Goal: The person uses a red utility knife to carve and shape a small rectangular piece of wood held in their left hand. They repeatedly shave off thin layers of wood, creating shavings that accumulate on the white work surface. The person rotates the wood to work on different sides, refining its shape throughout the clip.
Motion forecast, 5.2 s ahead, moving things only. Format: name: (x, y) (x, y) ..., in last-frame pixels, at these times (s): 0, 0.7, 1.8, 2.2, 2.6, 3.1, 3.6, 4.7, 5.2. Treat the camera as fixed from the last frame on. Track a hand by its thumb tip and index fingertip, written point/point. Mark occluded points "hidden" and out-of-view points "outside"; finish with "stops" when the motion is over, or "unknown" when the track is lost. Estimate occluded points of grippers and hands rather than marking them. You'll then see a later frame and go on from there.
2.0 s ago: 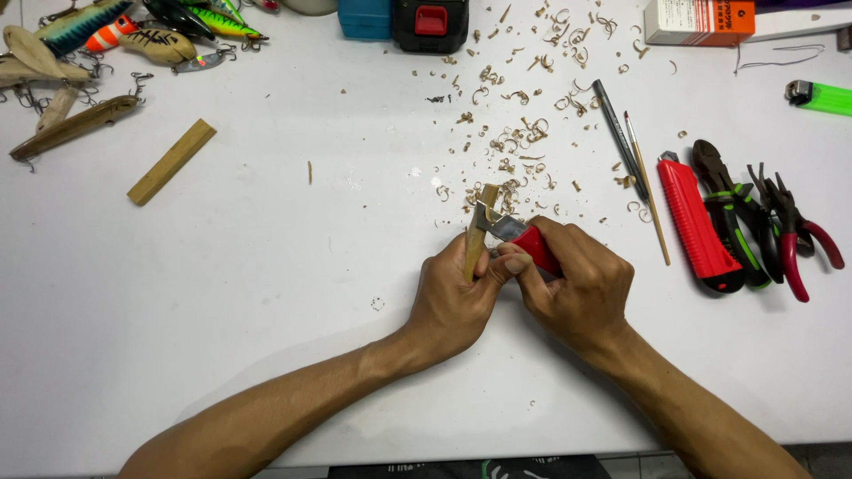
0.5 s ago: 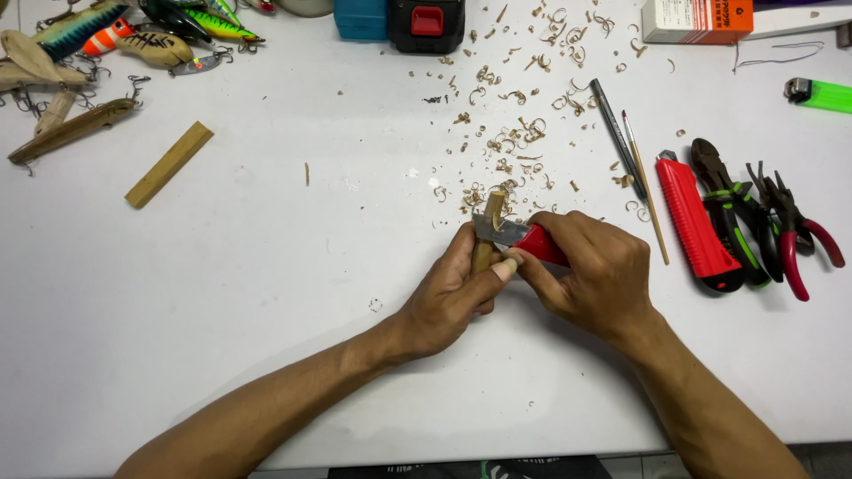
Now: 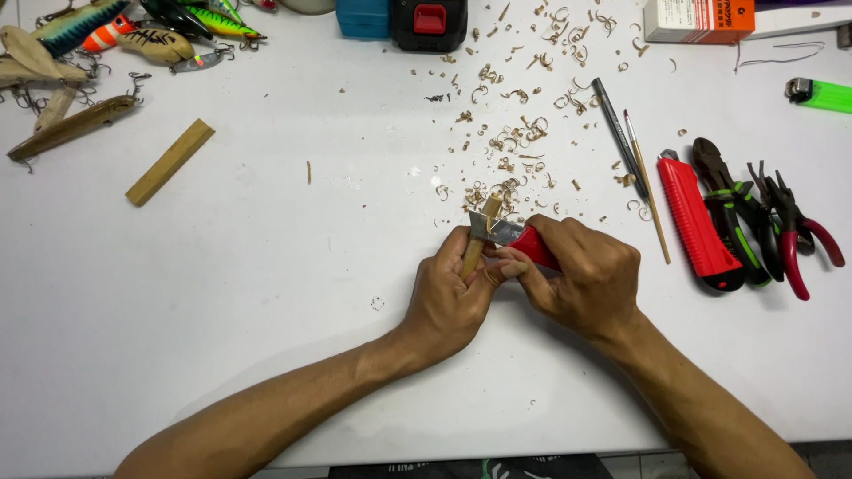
red utility knife with wide exposed blade: (530, 245) (559, 225) (536, 248) (537, 243) (557, 229) (538, 248) stops
left hand: (507, 263)/(493, 255) (528, 266)/(489, 263) (532, 262)/(510, 254) (512, 263)/(486, 270) (526, 258)/(492, 274) (510, 253)/(511, 245) (502, 253)/(501, 255) (549, 273)/(503, 258) (524, 266)/(500, 263)
right hand: (504, 251)/(529, 227) (527, 223)/(553, 210) (511, 255)/(535, 229) (511, 248)/(539, 225) (525, 232)/(554, 213) (512, 254)/(534, 227) stops

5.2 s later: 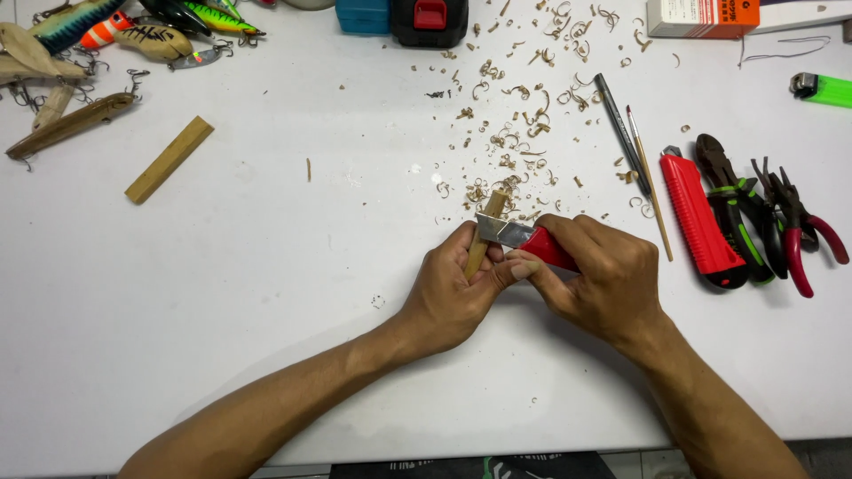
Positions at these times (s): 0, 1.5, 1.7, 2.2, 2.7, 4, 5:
red utility knife with wide exposed blade: (541, 245) (534, 255) (533, 257) (538, 250) (601, 206) (539, 251) (538, 244)
left hand: (525, 263)/(501, 260) (549, 292)/(506, 252) (545, 296)/(502, 247) (532, 269)/(509, 258) (503, 245)/(471, 269) (516, 266)/(520, 229) (508, 254)/(500, 258)
right hand: (515, 251)/(540, 226) (514, 263)/(532, 234) (510, 270)/(527, 238) (514, 260)/(537, 232) (575, 205)/(598, 212) (512, 257)/(529, 234) (508, 244)/(530, 224)

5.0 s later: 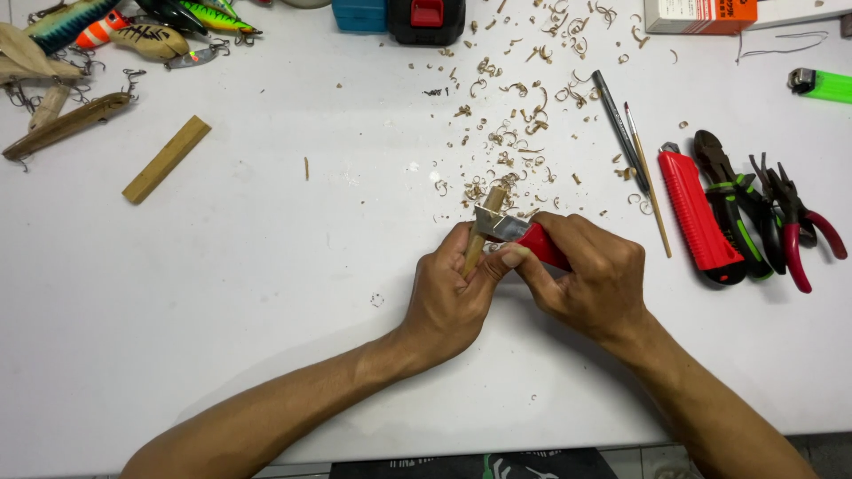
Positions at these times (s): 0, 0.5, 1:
red utility knife with wide exposed blade: (537, 242) (565, 219) (531, 250)
left hand: (506, 253)/(498, 256) (525, 258)/(498, 259) (522, 269)/(485, 188)
right hand: (506, 242)/(528, 223) (537, 214)/(561, 204) (520, 260)/(532, 233)

